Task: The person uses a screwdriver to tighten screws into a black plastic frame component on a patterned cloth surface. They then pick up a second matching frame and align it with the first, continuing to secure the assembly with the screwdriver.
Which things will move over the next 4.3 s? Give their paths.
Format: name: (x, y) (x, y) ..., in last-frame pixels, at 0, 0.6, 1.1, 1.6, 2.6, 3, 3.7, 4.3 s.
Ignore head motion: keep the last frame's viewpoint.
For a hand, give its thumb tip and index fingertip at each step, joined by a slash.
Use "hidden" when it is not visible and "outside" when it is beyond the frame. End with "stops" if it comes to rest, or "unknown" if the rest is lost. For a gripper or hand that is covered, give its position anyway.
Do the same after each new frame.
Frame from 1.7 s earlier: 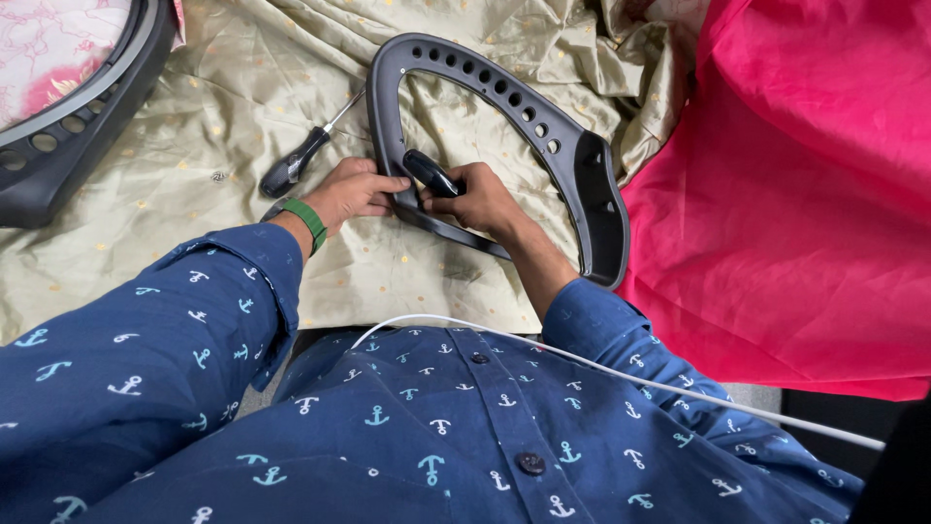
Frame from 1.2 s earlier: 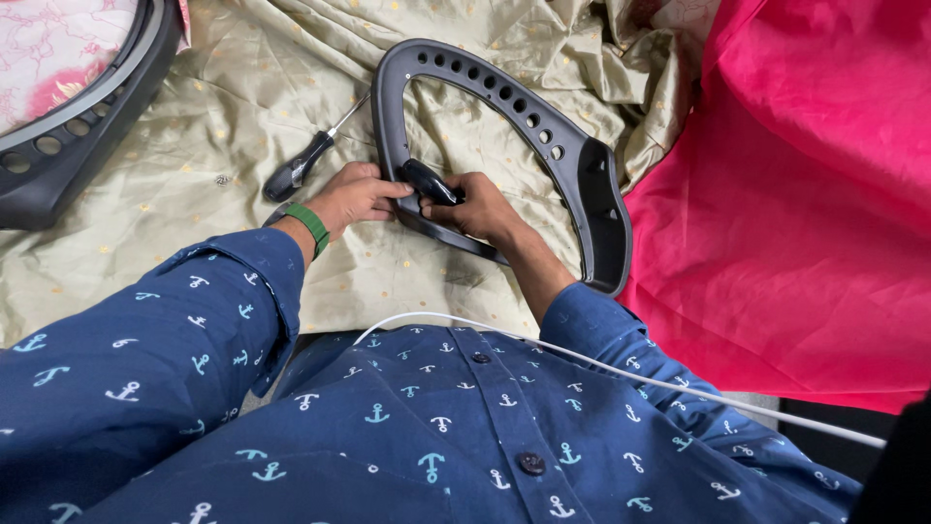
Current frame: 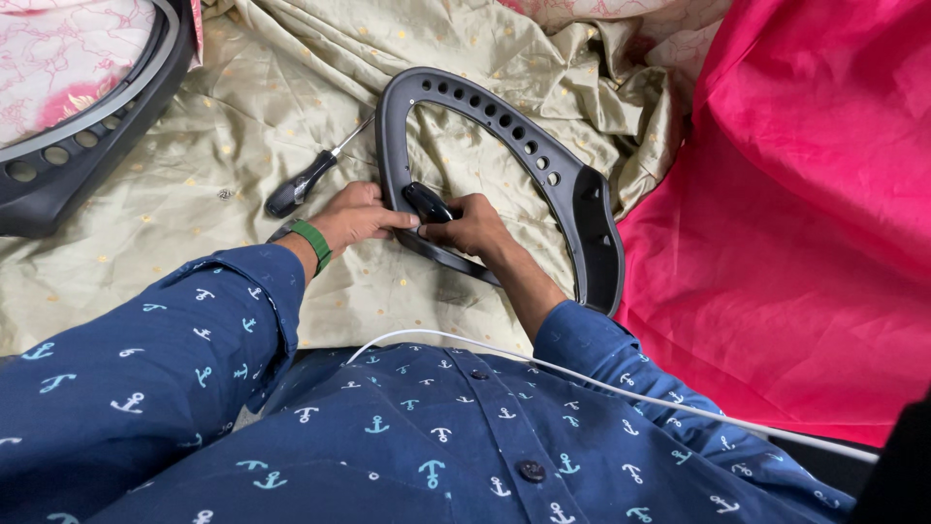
black-handled screwdriver: (429, 204) (429, 207) (428, 204) (432, 207) (435, 209) (438, 206) (471, 177) (494, 167)
right hand: (426, 234)/(438, 227) (423, 235)/(440, 241) (424, 232)/(434, 238) (423, 235)/(435, 237) (428, 235)/(434, 226) (432, 233)/(434, 221) (451, 191)/(460, 189) (469, 178)/(486, 162)

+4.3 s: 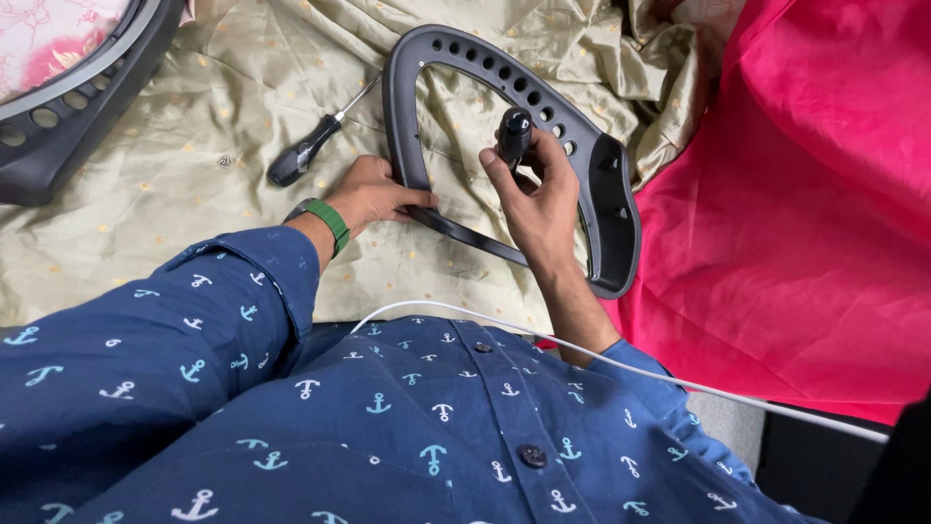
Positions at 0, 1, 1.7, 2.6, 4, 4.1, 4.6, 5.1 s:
black plastic armrest frame with holes: (561, 140) (551, 116) (560, 137) (553, 143) (549, 147) stops
black-handled screwdriver: (511, 146) (496, 156) (481, 156) (463, 158) (455, 164) (453, 169) (449, 183) (444, 196)
left hand: (431, 203)/(421, 191) (426, 168)/(415, 180) (426, 172)/(415, 182) (424, 176)/(414, 184) (422, 176)/(409, 185) (421, 177)/(409, 184) (419, 177)/(402, 186) (415, 176)/(396, 188)
right hand: (483, 158)/(502, 140) (493, 159)/(547, 91) (470, 165)/(511, 97) (449, 175)/(476, 98) (461, 153)/(455, 101) (460, 166)/(443, 112) (453, 187)/(453, 155) (425, 186)/(461, 180)

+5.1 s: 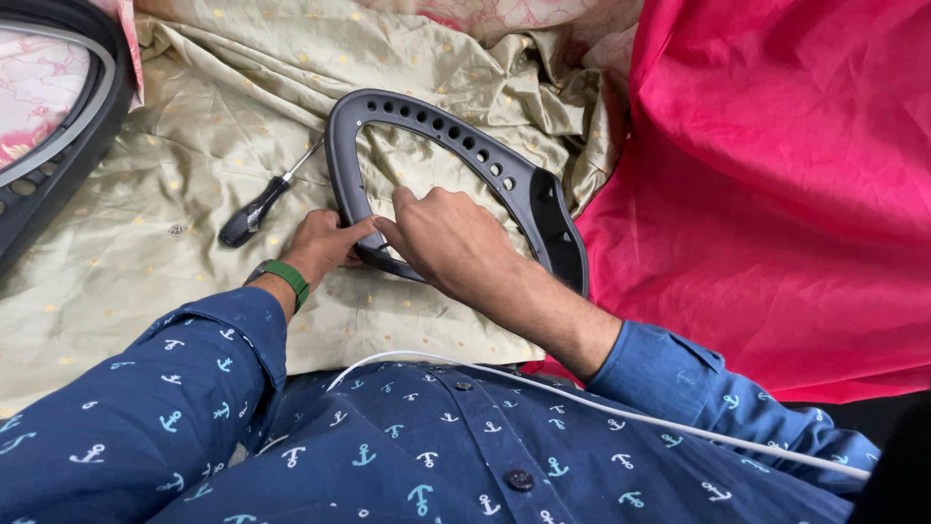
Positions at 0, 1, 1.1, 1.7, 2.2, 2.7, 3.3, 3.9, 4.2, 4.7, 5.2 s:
left hand: (377, 220)/(362, 233) (378, 226)/(365, 237) (379, 227)/(366, 236) (375, 243)/(376, 237) (374, 244)/(370, 237) (378, 249)/(373, 237) (384, 236)/(377, 229) stops
right hand: (379, 229)/(412, 219) (410, 232)/(416, 192) (418, 230)/(413, 195) (404, 231)/(394, 213) (410, 232)/(396, 213) (384, 224)/(416, 207) (394, 230)/(407, 213) (412, 239)/(386, 207) (401, 236)/(393, 212) (402, 215)/(401, 167) (403, 233)/(398, 210)

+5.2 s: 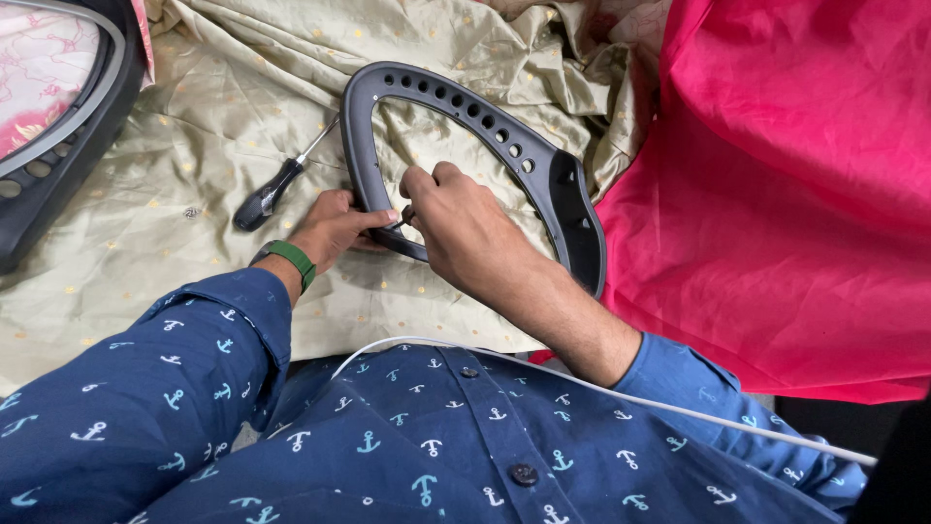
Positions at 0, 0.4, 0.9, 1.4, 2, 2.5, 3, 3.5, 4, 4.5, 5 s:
black plastic armrest frame with holes: (515, 159) (516, 161) (512, 161) (511, 162) (511, 161) (512, 165) (510, 164) (510, 163) (508, 160) (508, 160) (497, 139)
black-handled screwdriver: (409, 214) (412, 220) (408, 199) (408, 208) (408, 211) (406, 212) (405, 217) (405, 222) (421, 220) (405, 217) (431, 202)
right hand: (419, 216)/(414, 192) (414, 219)/(446, 203) (403, 212)/(404, 177) (405, 215)/(407, 190) (421, 212)/(412, 199) (412, 209)/(398, 176) (412, 222)/(402, 212) (410, 220)/(440, 212) (439, 218)/(422, 188) (413, 224)/(417, 210) (432, 214)/(435, 191)

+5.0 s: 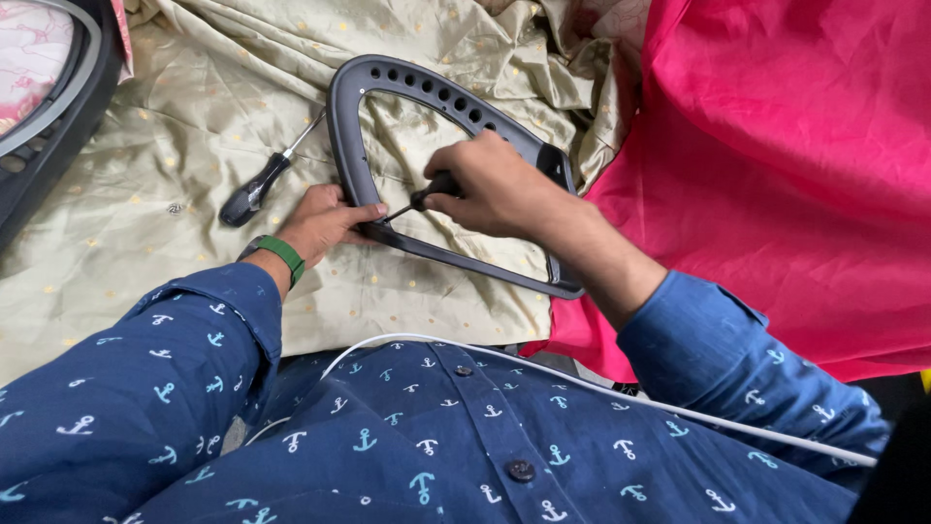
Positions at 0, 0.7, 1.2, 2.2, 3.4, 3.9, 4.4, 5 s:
black plastic armrest frame with holes: (495, 131) (508, 133) (513, 138) (517, 141) (567, 120) (586, 121) (582, 126) (601, 123)
black-handled screwdriver: (431, 192) (619, 218) (615, 220) (596, 219) (645, 213) (657, 212) (653, 213) (551, 188)
left hand: (385, 209)/(378, 204) (377, 202)/(373, 192) (382, 205)/(374, 196) (378, 183)/(370, 195) (427, 139)/(400, 162) (440, 134)/(417, 155) (427, 155)/(425, 154) (317, 180)/(322, 182)
right hand: (431, 204)/(434, 182) (608, 239)/(599, 226) (581, 232)/(602, 238) (564, 236)/(590, 246) (606, 227)/(627, 250) (619, 227)/(638, 252) (620, 228)/(638, 246) (536, 197)/(531, 214)

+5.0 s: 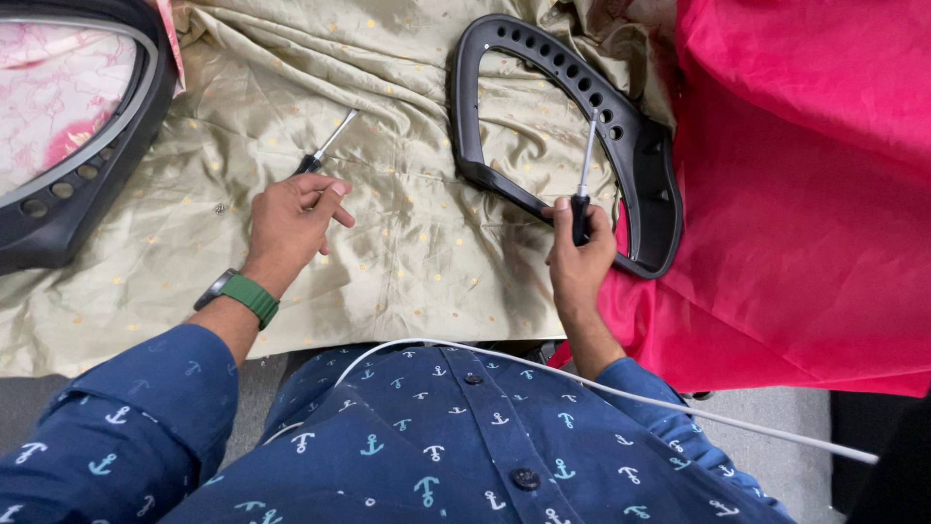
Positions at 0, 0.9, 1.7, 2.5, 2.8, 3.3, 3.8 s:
black-handled screwdriver: (582, 192) (491, 237) (486, 234) (481, 231) stops
curved silver trim strip: (124, 116) (178, 113) (211, 110) (225, 87) (224, 85) (233, 103) (230, 104)
left hand: (341, 189)/(347, 190) (182, 146)/(138, 162) (199, 149)/(166, 165) (229, 139)/(192, 148) (221, 132)/(183, 140) (233, 151)/(195, 162) (232, 146)/(196, 162)
right hand: (565, 202)/(560, 219) (475, 247)/(477, 257) (470, 244)/(469, 253) (468, 242)/(467, 251) stops

